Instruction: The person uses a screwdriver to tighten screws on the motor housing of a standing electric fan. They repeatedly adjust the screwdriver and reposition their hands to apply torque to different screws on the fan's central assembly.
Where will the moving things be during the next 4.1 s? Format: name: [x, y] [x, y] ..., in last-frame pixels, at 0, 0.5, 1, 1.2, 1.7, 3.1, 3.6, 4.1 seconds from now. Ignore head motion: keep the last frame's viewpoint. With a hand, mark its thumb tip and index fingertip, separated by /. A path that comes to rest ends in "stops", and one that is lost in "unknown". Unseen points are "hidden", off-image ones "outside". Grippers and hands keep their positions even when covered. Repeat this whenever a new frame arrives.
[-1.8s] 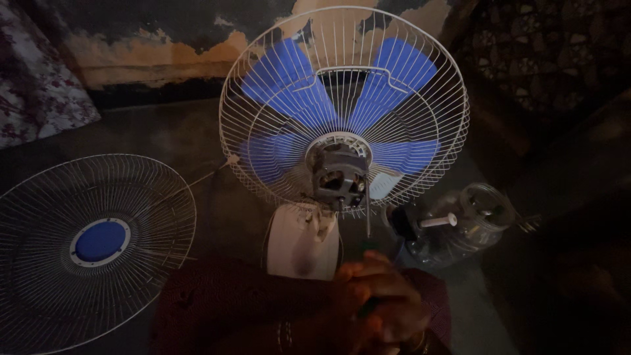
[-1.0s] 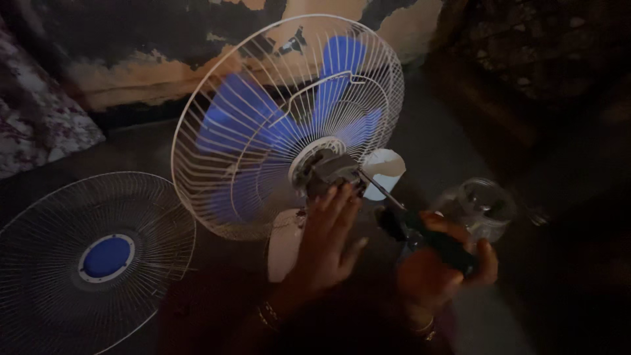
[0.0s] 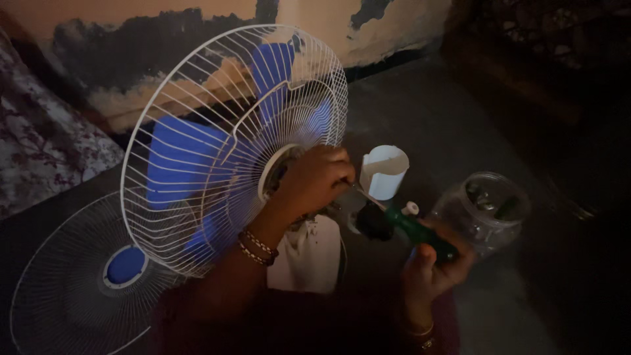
right hand: [429, 246]/[448, 230] [436, 234]/[455, 229] [434, 243]/[448, 233] [421, 258]/[445, 249] [422, 266]/[451, 242] [423, 267]/[446, 248] [428, 263]/[453, 245] [424, 262]/[456, 244]

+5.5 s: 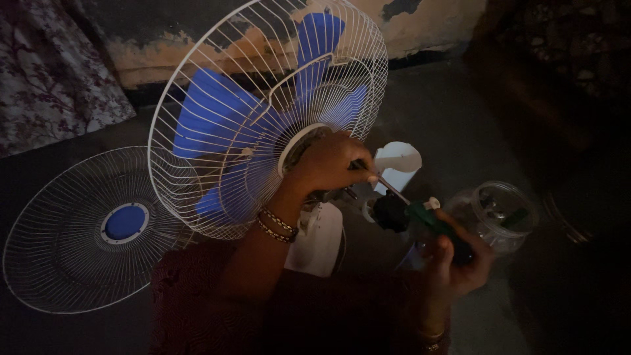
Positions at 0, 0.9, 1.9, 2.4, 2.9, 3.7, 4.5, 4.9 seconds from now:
right hand: [442, 237]/[460, 227] [439, 240]/[470, 230] [445, 229]/[460, 226] [442, 238]/[460, 232] [442, 237]/[481, 230] [441, 236]/[464, 230] stops

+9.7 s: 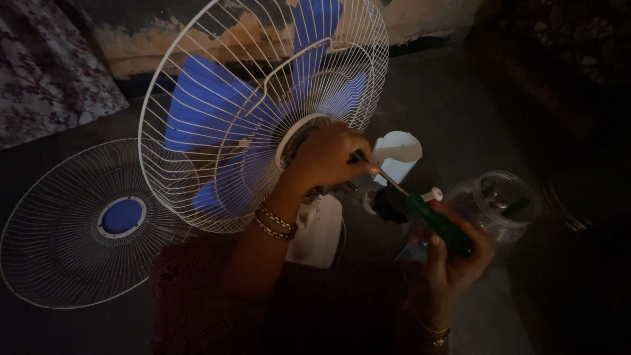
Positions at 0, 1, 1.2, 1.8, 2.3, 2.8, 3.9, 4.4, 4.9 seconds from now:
left hand: [378, 173]/[367, 165] [376, 174]/[367, 165] [375, 169]/[365, 164] [368, 128]/[377, 127] [364, 137]/[376, 133] [331, 104]/[343, 85] [343, 183]/[342, 163] [342, 182]/[341, 162] [371, 161]/[370, 148]
right hand: [435, 234]/[466, 223] [452, 243]/[479, 221] [440, 242]/[478, 227] [436, 237]/[463, 222] [451, 239]/[479, 222] [462, 228]/[467, 213] [452, 226]/[464, 217] [444, 232]/[465, 222] [453, 242]/[484, 220]

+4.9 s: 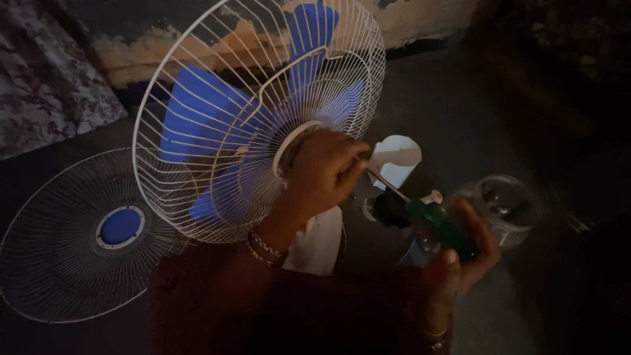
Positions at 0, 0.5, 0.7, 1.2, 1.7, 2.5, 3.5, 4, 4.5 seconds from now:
green-handled screwdriver: [414, 206] [408, 199] [409, 204] [399, 204] [409, 213] [406, 209] [398, 205] [395, 213] [392, 213]
left hand: [367, 167]/[365, 155] [394, 195]/[395, 184] [403, 211]/[410, 196] [409, 205]/[392, 201] [412, 230]/[427, 201] [407, 224]/[412, 206] [351, 161]/[346, 154] [348, 162]/[346, 156] [348, 166]/[345, 156]
right hand: [450, 248]/[481, 225] [451, 239]/[454, 216] [455, 244]/[457, 219] [432, 253]/[454, 220] [447, 246]/[455, 219] [439, 237]/[439, 221] [412, 229]/[427, 220] [410, 235]/[419, 225] [408, 238]/[417, 229]

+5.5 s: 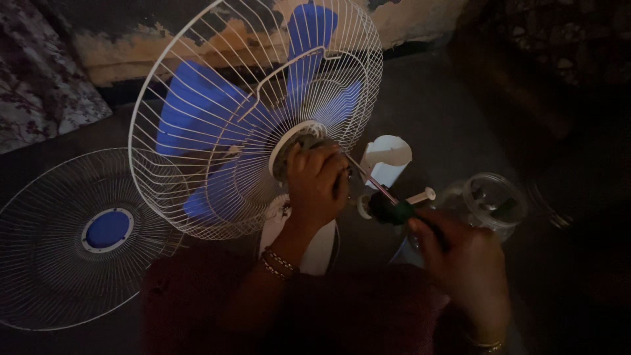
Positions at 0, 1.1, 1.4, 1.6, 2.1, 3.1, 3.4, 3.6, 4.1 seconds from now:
left hand: [345, 170]/[343, 161] [348, 172]/[347, 167] [349, 168]/[348, 160] [361, 182]/[364, 158] [402, 224]/[424, 198] [393, 212]/[409, 204] [359, 175]/[349, 152] [358, 162]/[336, 137] [354, 165]/[349, 155]
right hand: [412, 223]/[418, 214] [415, 219]/[402, 213] [422, 213]/[404, 204] [422, 206]/[407, 199] [441, 233]/[418, 218] [407, 240]/[415, 217] [414, 234]/[415, 212] [419, 227]/[417, 207] [410, 236]/[415, 204]

